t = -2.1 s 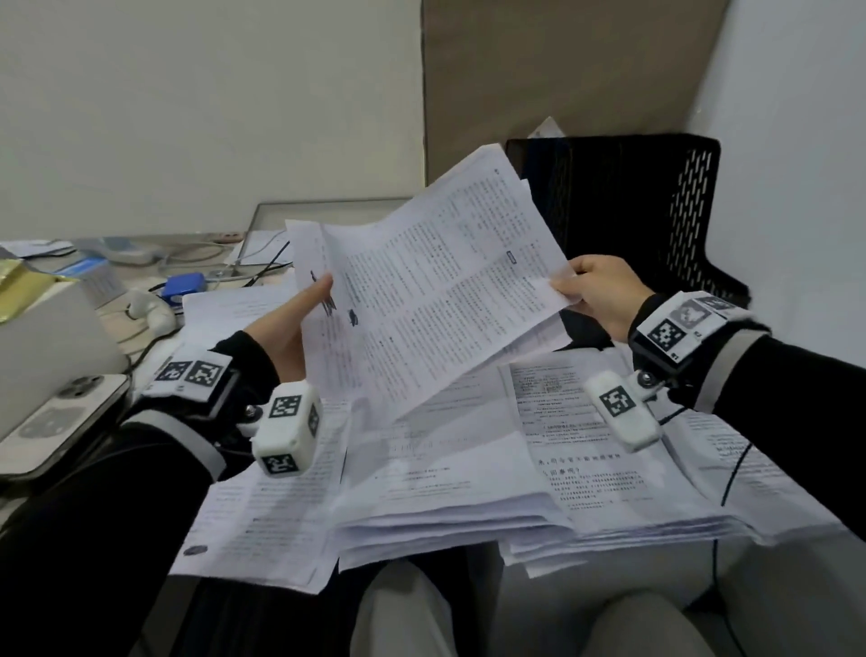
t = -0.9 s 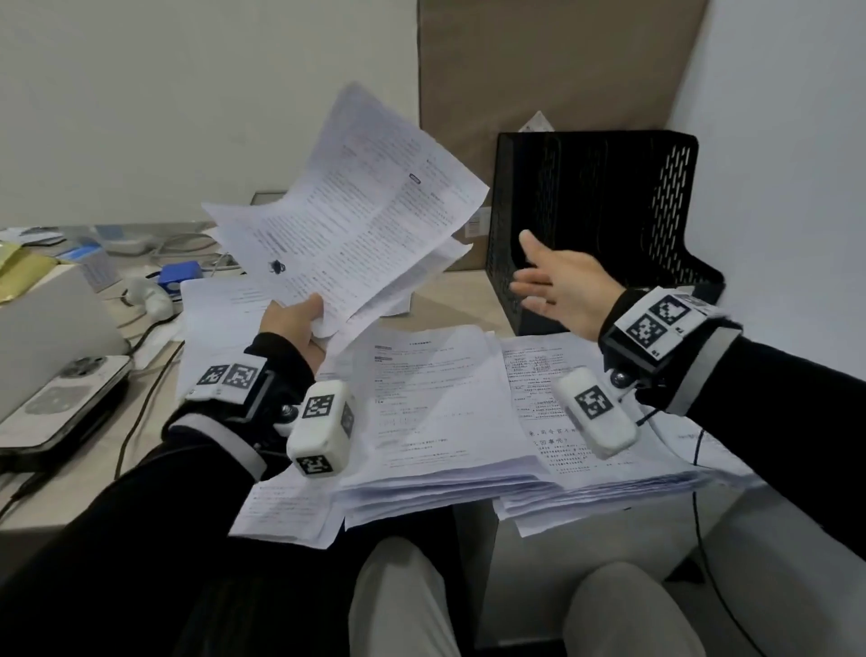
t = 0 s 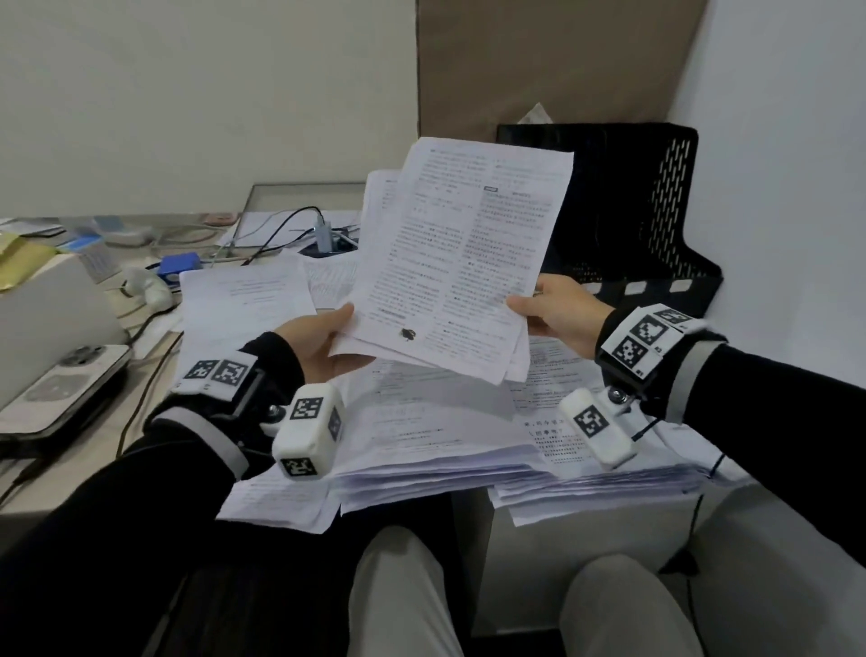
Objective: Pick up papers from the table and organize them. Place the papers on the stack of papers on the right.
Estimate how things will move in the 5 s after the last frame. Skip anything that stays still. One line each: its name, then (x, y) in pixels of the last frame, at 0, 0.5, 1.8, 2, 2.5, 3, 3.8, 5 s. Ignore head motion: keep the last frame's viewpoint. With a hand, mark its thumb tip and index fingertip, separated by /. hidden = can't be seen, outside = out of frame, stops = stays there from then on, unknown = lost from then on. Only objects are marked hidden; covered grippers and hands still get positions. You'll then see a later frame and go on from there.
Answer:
thin bunch of two-column printed sheets: (457, 257) (413, 287) (258, 402) (266, 424) (294, 410) stops
two-column printed sheet with oval mark: (329, 278) (329, 278) (329, 278) (329, 278) (329, 278) (329, 278) (326, 258) (357, 211)
left hand: (355, 309)/(372, 321) (342, 328)/(349, 328) (167, 452)/(183, 450) (171, 472)/(179, 458) (201, 349)/(210, 342) (318, 304)/(320, 297) (331, 334)/(333, 326) (263, 267)/(304, 287)
right hand: (508, 300)/(496, 290) (479, 285)/(480, 313) (329, 435)/(334, 437) (330, 447)/(335, 451) (363, 343)/(373, 358) (402, 279)/(418, 282) (372, 288)/(380, 290) (459, 237)/(454, 244)

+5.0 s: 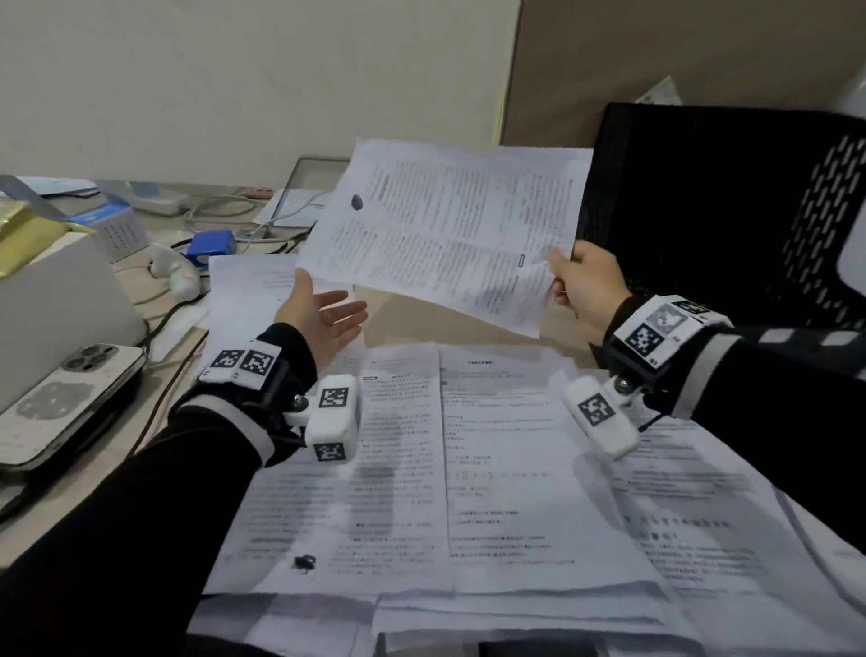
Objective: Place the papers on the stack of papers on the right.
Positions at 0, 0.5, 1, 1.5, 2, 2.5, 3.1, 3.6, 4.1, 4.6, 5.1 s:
two-column printed sheet with oval mark: (453, 230) (362, 271) (244, 292) (238, 301) (214, 247) (362, 267) (357, 238) (340, 247) (317, 256) (346, 287) (383, 320)
single-column printed sheet: (250, 298) (250, 298) (250, 298) (330, 318) (471, 105) (622, 159) (545, 281) (592, 280) (593, 382) (550, 456) (534, 467)
left hand: (303, 269)/(350, 294) (276, 311)/(272, 317) (220, 334)/(214, 354) (206, 349)/(214, 367) (179, 300)/(178, 322) (340, 280)/(356, 289) (385, 330)/(386, 311) (293, 305)/(281, 318) (246, 324)/(234, 332) (287, 352)/(283, 351) (322, 375)/(328, 358)
right hand: (551, 249)/(544, 259) (492, 236)/(489, 234) (351, 313)/(356, 313) (351, 301)/(358, 303) (521, 166)/(517, 158) (626, 250)/(647, 262) (697, 326)/(680, 321) (703, 358)/(704, 355) (644, 480)/(649, 431) (596, 539)/(585, 491) (643, 476)/(646, 552)

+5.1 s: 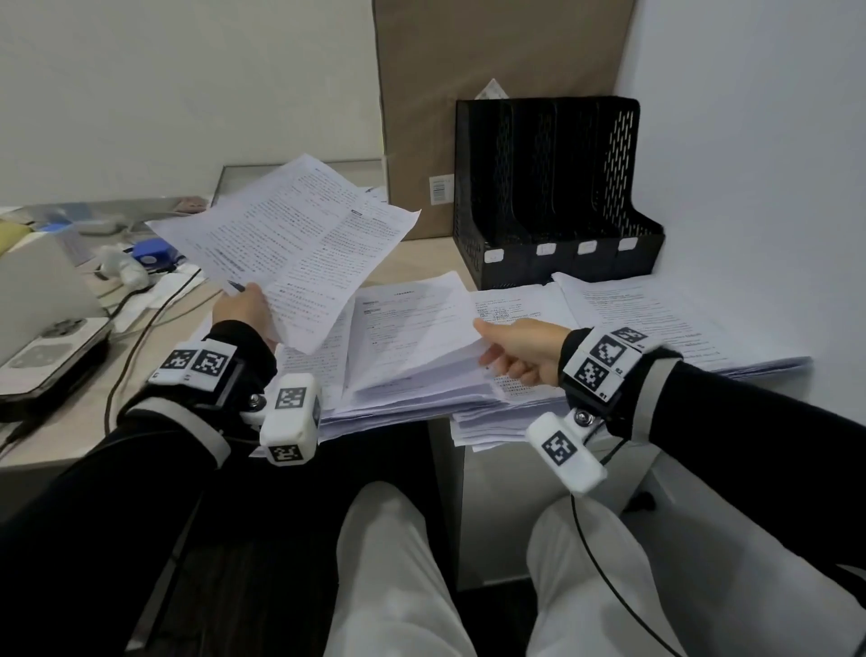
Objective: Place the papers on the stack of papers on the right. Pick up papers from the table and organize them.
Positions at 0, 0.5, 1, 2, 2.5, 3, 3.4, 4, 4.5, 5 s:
two-column printed sheet with oval mark: (295, 247) (304, 212) (296, 280) (250, 361) (246, 366) (245, 366) hidden hidden hidden hidden
single-column printed sheet: (413, 332) (387, 312) (387, 312) (387, 312) (387, 312) (387, 312) (387, 312) (387, 312) hidden hidden
stack of two-column printed papers: (252, 429) (252, 429) (252, 429) (252, 429) (252, 429) (236, 378) (237, 366) (223, 330) (171, 237) (195, 191)
left hand: (257, 290)/(261, 285) (254, 261)/(272, 251) (172, 329)/(177, 325) (184, 392)/(167, 395) (182, 393)/(172, 381) (180, 395)/(152, 405) (184, 392)/(161, 402) (167, 358)/(160, 353) (120, 283)/(110, 288) (156, 256)/(153, 243)
right hand: (471, 314)/(481, 362) (364, 256)/(367, 269) (362, 320)/(363, 330) (314, 371)/(331, 357) (292, 416)/(312, 383) (302, 413)/(315, 382) (305, 414)/(314, 377) (298, 386)/(310, 350) (272, 321)/(295, 305) (295, 241)/(284, 227)

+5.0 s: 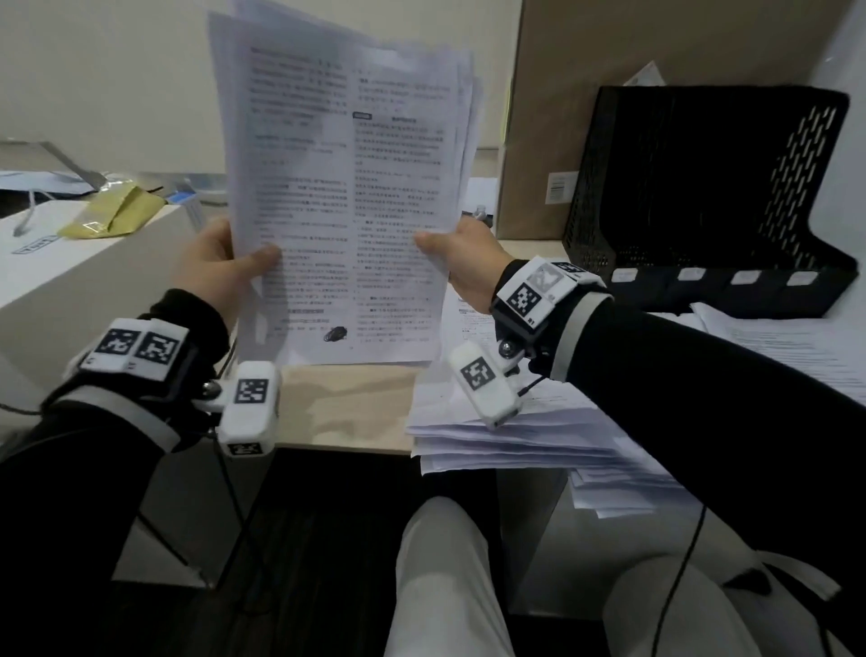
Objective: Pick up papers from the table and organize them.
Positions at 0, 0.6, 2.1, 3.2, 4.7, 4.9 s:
stack of two-column printed papers: (345, 196) (327, 226) (595, 151) (626, 74) (652, 185) (668, 190)
left hand: (280, 249)/(277, 234) (314, 276)/(307, 259) (547, 157)/(553, 161) (641, 98)/(651, 93) (683, 187)/(611, 203) (605, 183)/(573, 192)
right hand: (417, 244)/(406, 227) (388, 270)/(387, 264) (598, 262)/(632, 202) (692, 233)/(670, 212) (630, 228)/(649, 256) (665, 213)/(705, 243)

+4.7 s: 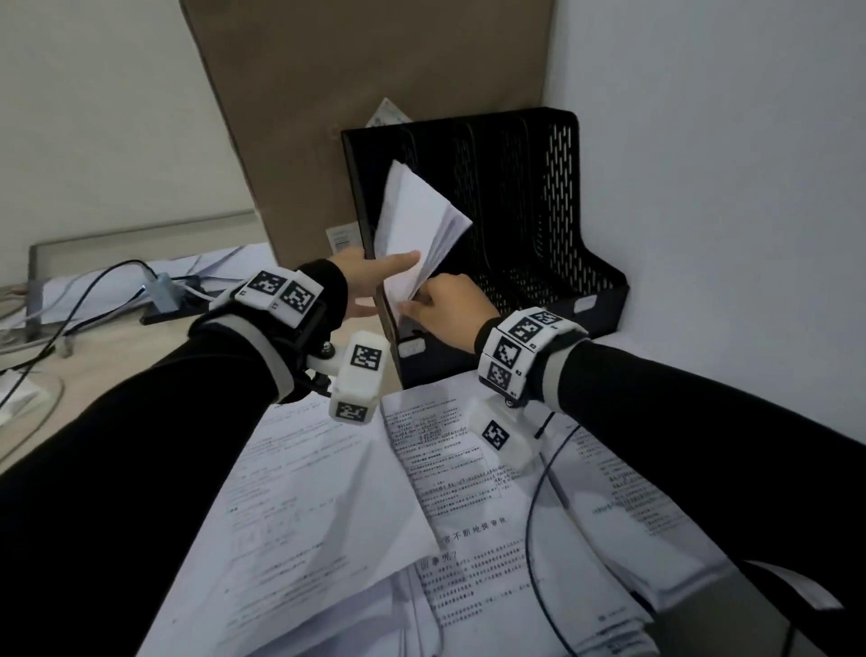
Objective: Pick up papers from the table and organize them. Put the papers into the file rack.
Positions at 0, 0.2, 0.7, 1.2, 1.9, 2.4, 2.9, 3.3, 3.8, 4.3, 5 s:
stack of single-column printed papers: (298, 528) (298, 528) (298, 528) (270, 549) (277, 523) (217, 405) (155, 354) (148, 331) (140, 364) (125, 379) (133, 375)
left hand: (428, 249)/(383, 263) (342, 259)/(325, 266) (167, 540)/(128, 549) (173, 589)/(150, 623) (187, 555)/(173, 517) (103, 539)/(111, 466) (71, 437)/(67, 422) (42, 427)/outside (44, 398)/(62, 374) (15, 430)/(52, 406) (88, 440)/(88, 430)
right hand: (396, 299)/(427, 325) (415, 284)/(462, 315) (337, 551)/(356, 472) (349, 642)/(373, 556) (333, 617)/(352, 531) (301, 439)/(294, 407) (239, 389)/(239, 365) (197, 372)/(198, 346) (195, 383)/(220, 352) (190, 387)/(224, 354) (212, 436)/(227, 417)

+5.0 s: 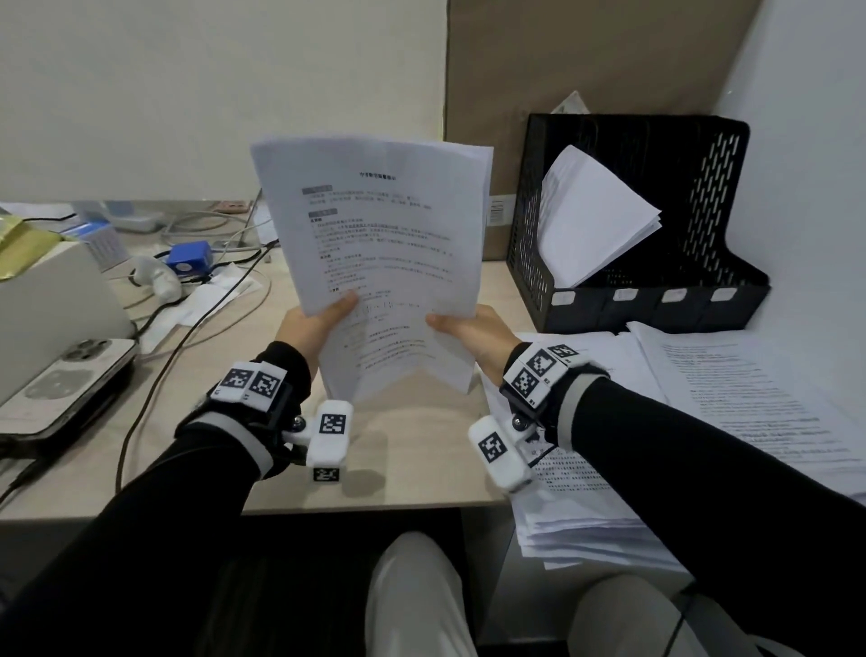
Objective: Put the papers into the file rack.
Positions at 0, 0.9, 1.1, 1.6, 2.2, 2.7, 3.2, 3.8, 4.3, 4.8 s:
stack of two-column printed papers: (593, 217) (593, 217) (593, 217) (593, 217) (593, 217) (593, 217) (593, 217) (593, 217) (587, 181) (617, 138)
stack of single-column printed papers: (382, 264) (434, 241) (470, 237) (532, 283) (563, 206) (597, 167) (706, 138) (789, 249) (732, 183) (662, 143)
left hand: (359, 298)/(356, 292) (390, 262)/(391, 270) (429, 267)/(434, 269) (483, 287)/(487, 275) (540, 239)/(543, 229) (603, 191)/(632, 195) (740, 146)/(669, 166) (622, 290)/(633, 275) (599, 249)/(588, 208) (689, 167)/(626, 163)
right hand: (427, 319)/(428, 313) (501, 307)/(496, 298) (545, 306)/(539, 302) (622, 318)/(610, 332) (549, 331)/(573, 291) (637, 310)/(627, 276) (745, 271)/(713, 219) (790, 243)/(768, 234) (742, 206)/(722, 196) (649, 216)/(633, 183)

